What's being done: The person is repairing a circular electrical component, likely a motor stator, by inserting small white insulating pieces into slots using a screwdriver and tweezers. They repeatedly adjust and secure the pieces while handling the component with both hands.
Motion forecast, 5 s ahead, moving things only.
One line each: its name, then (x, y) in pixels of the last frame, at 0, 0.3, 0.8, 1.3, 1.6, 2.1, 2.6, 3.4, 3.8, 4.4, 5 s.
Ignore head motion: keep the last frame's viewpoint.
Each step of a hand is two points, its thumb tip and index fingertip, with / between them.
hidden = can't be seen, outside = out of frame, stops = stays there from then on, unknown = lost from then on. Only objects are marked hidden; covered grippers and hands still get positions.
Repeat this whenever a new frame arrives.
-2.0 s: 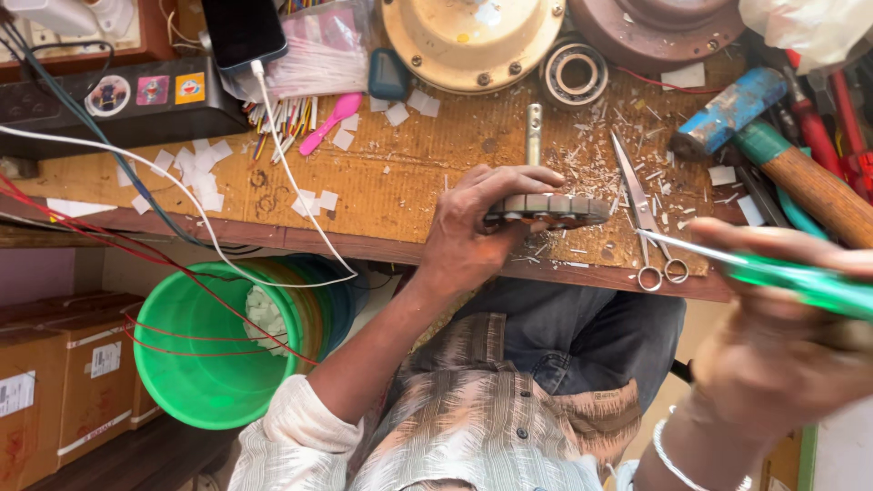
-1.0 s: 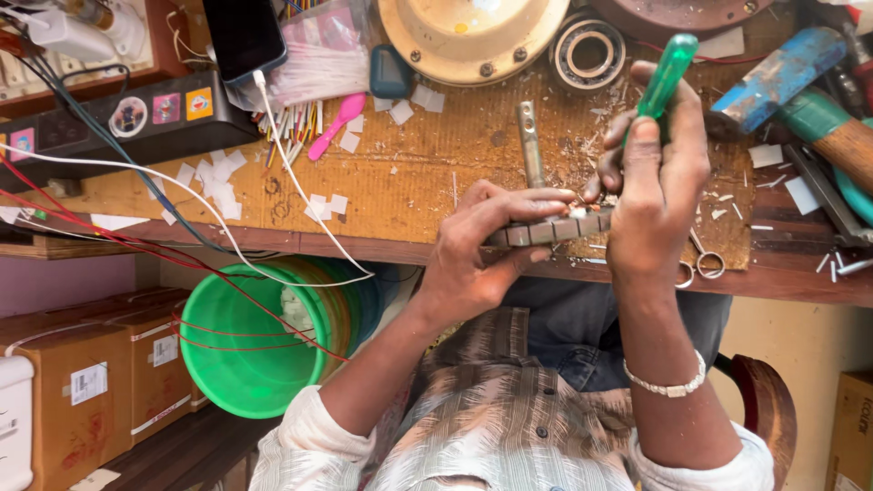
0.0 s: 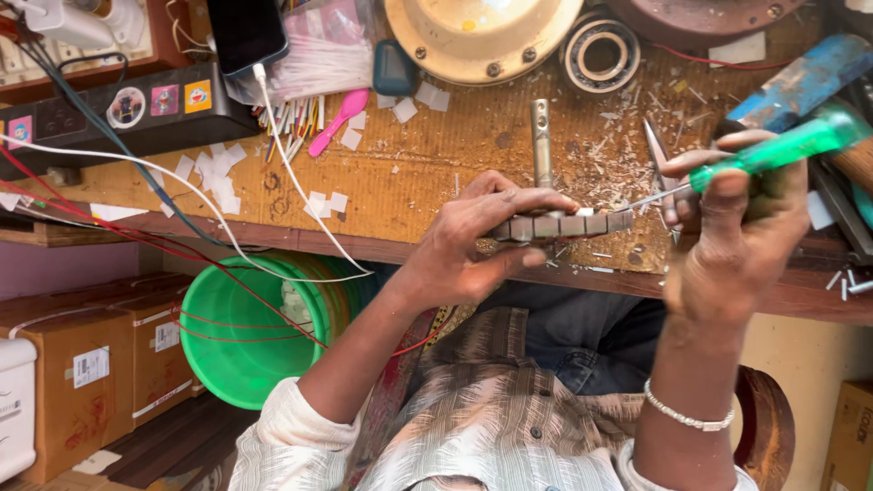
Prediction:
round motor stator with shaft: (559, 224) (561, 227) (565, 254) (562, 245) (559, 244) (562, 249) (568, 233) (551, 233) (572, 250) (572, 241) (565, 237)
green-handled screwdriver: (743, 164) (703, 119) (596, 138) (596, 138) (596, 138) (596, 138) (596, 138) (692, 209) (571, 334) (569, 320) (571, 319)
left hand: (545, 265)/(564, 197) (540, 265)/(562, 185) (515, 260)/(556, 224) (508, 246)/(520, 218) (508, 245)/(516, 209) (537, 263)/(525, 212) (542, 258)/(524, 224) (529, 259)/(512, 220) (550, 277)/(554, 208) (541, 274)/(582, 240) (542, 267)/(568, 231)
right hand: (735, 174)/(719, 156) (695, 154)/(777, 63) (588, 283)/(566, 199) (589, 263)/(562, 204) (570, 262)/(559, 208) (561, 257)/(553, 205) (626, 189)/(600, 166) (709, 188)/(709, 148) (570, 320)/(561, 284) (561, 307)/(565, 265) (556, 308)/(561, 259)

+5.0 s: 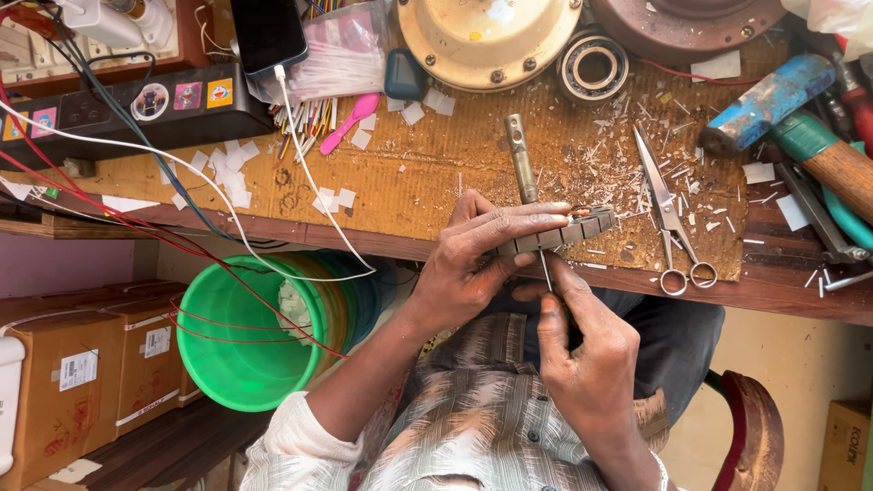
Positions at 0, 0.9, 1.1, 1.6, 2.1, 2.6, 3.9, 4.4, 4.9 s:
round motor stator with shaft: (555, 232) (560, 253) (545, 239) (533, 243) (524, 228) (522, 227) (530, 162) stops
green-handled screwdriver: (561, 303) (582, 334) (650, 352) (583, 195) stops
small white insulating piece: hidden (558, 250) (544, 231) (539, 234) (522, 215) hidden hidden (637, 230) (627, 247)
left hand: (534, 260)/(558, 224) (546, 278)/(547, 183) (533, 267)/(509, 158) (524, 267)/(490, 165) (515, 254)/(468, 146) (507, 254)/(476, 151) (642, 257)/(643, 217) (627, 229)/(628, 162) (621, 238)/(621, 232)
right hand: (547, 301)/(552, 254) (568, 340)/(575, 297) (654, 300)/(648, 266) (556, 233)/(527, 190) (570, 193)/(556, 175) (638, 93)/(625, 80) (672, 201)/(660, 184) (659, 200)/(651, 161) (661, 231)/(646, 205)

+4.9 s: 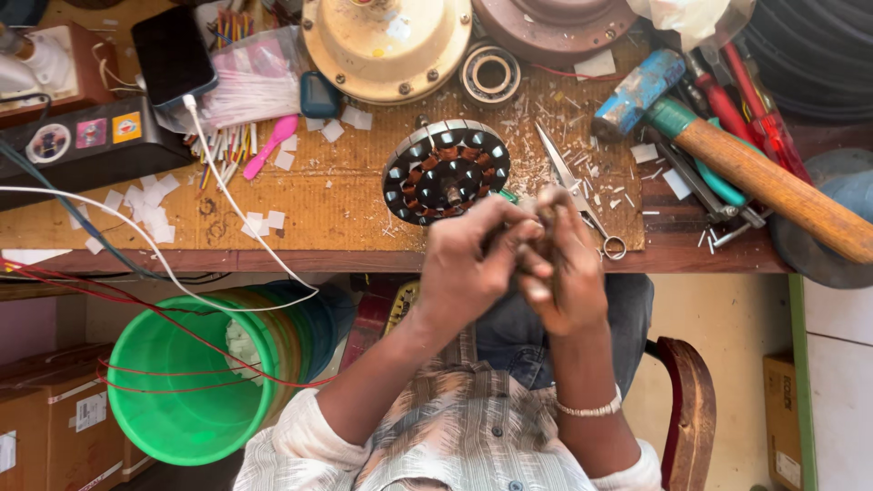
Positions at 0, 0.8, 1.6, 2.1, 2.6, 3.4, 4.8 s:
round motor stator with shaft: (446, 172) (446, 172) (446, 172) (446, 172) (449, 171) (454, 185) (474, 195)
small white insulating piece: (538, 234) (527, 260) (545, 259) (527, 249) (470, 168) (464, 222) (489, 210)
left hand: (528, 224)/(527, 219) (526, 253)/(523, 251) (528, 279)/(537, 251) (522, 251)/(511, 246) (452, 178)/(417, 117) (433, 208)/(438, 166) (454, 206)/(469, 174)
right hand: (565, 216)/(548, 195) (535, 254)/(543, 248) (561, 257)/(563, 254) (543, 252)/(542, 248) (483, 163)/(490, 164) (468, 224)/(489, 214) (510, 211)/(499, 204)

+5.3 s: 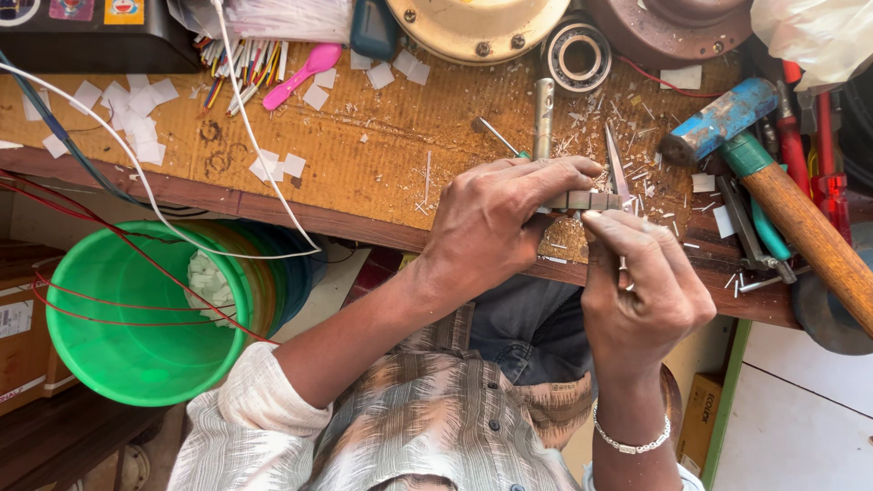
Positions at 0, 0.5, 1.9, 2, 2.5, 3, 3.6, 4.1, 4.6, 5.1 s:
round motor stator with shaft: (573, 200) (571, 200) (560, 204) (562, 201) (555, 213) (564, 216) (569, 227) (566, 223) (562, 246) (559, 242)
small white insulating piece: (579, 215) (576, 215) (558, 216) (560, 213) (551, 226) hidden hidden hidden hidden hidden
left hand: (546, 208)/(591, 175) (552, 204)/(574, 176) (541, 202)/(565, 178) (544, 204)/(560, 180) (538, 227)/(570, 191) (572, 247)/(588, 185) (572, 244)/(583, 200) (568, 248)/(562, 188) (571, 267)/(568, 211) (565, 256)/(564, 220)
right hand: (595, 221)/(597, 220) (585, 215)/(594, 219) (574, 219)/(566, 216) (578, 221)/(571, 216) (565, 223)/(570, 224) (584, 235)/(604, 174) (591, 242)/(608, 183) (587, 240)/(604, 194) (572, 256)/(584, 215) (568, 256)/(581, 220)

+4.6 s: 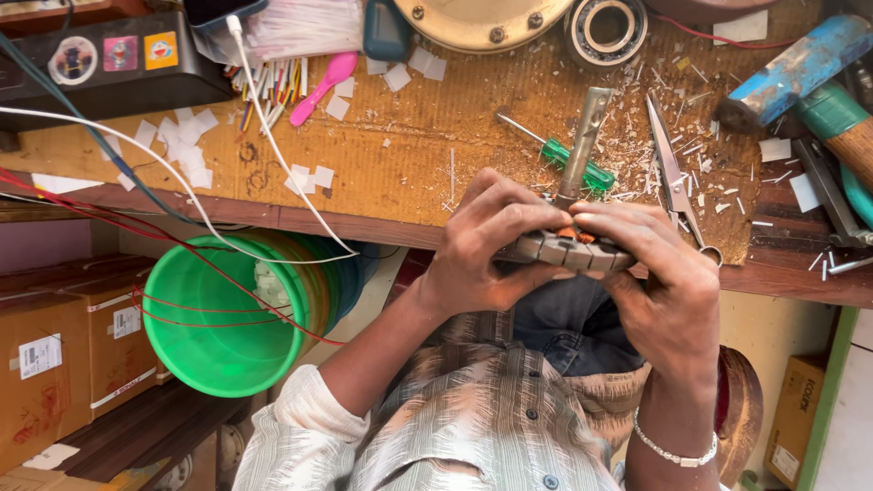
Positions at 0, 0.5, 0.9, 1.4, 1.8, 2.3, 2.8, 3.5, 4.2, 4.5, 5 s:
round motor stator with shaft: (566, 250) (564, 243) (566, 235) (567, 228) (559, 239) (574, 231) (568, 241) (566, 235) (577, 224) (568, 216) (571, 209)
green-handled screwdriver: (559, 154) (559, 154) (559, 154) (559, 154) (559, 154) (559, 154) (559, 154) (559, 154) (559, 154) (587, 139) (605, 309)
left hand: (575, 272)/(563, 214) (569, 261)/(562, 223) (563, 272)/(561, 230) (541, 254)/(564, 203) (541, 262)/(576, 215) (566, 250)/(566, 191) (554, 270)/(553, 226) (535, 261)/(564, 239) (574, 270)/(561, 223) (571, 250)/(536, 229) (575, 244)/(553, 215)
right hand: (579, 259)/(587, 215) (574, 260)/(587, 220) (576, 261)/(589, 228) (580, 239)/(595, 177) (579, 257)/(597, 177) (582, 248)/(602, 176) (587, 261)/(607, 191) (577, 258)/(597, 201) (608, 149)/(603, 108) (647, 155)/(609, 99) (618, 307)/(636, 270)

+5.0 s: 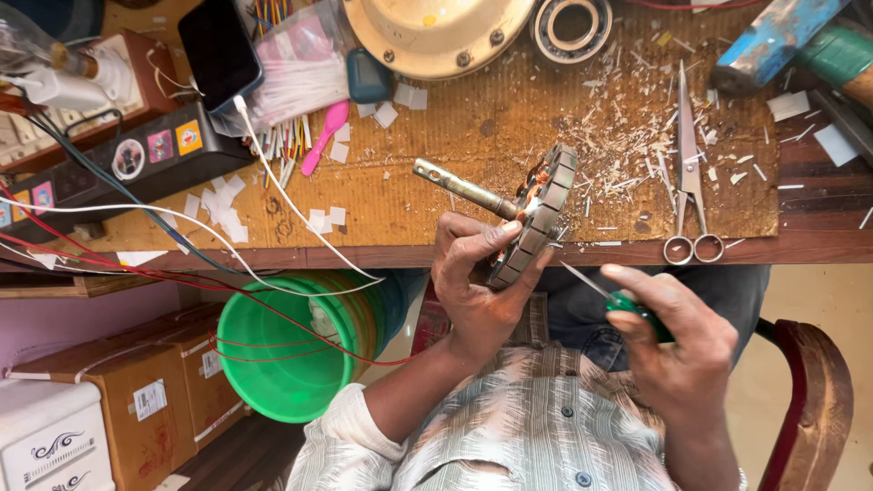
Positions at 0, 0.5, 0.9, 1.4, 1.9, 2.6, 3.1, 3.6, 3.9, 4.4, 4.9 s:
round motor stator with shaft: (535, 218) (546, 227) (534, 236) (523, 256) (533, 237) (534, 247) (541, 249) (564, 239) (562, 233) (553, 223) (549, 227)
green-handled screwdriver: (621, 303) (605, 304) (594, 298) (622, 300) (602, 301) (607, 307) (585, 312) (582, 305) (578, 290) (588, 298) (593, 299)
left hand: (549, 251)/(514, 229) (559, 270)/(531, 221) (554, 279)/(533, 236) (544, 297)/(526, 243) (549, 285)/(536, 255) (555, 298)/(551, 261) (581, 289)/(591, 233) (576, 286)/(586, 245) (572, 275)/(580, 237) (566, 261)/(553, 203) (567, 268)/(557, 214)
right hand: (607, 307)/(620, 267) (589, 304)/(596, 276) (576, 298)/(587, 276) (583, 286)/(599, 276) (574, 289)/(590, 271) (585, 303)/(592, 279) (579, 310)/(591, 278) (591, 315)/(596, 278) (598, 304)/(593, 264) (585, 311)/(592, 264) (589, 304)/(594, 266)

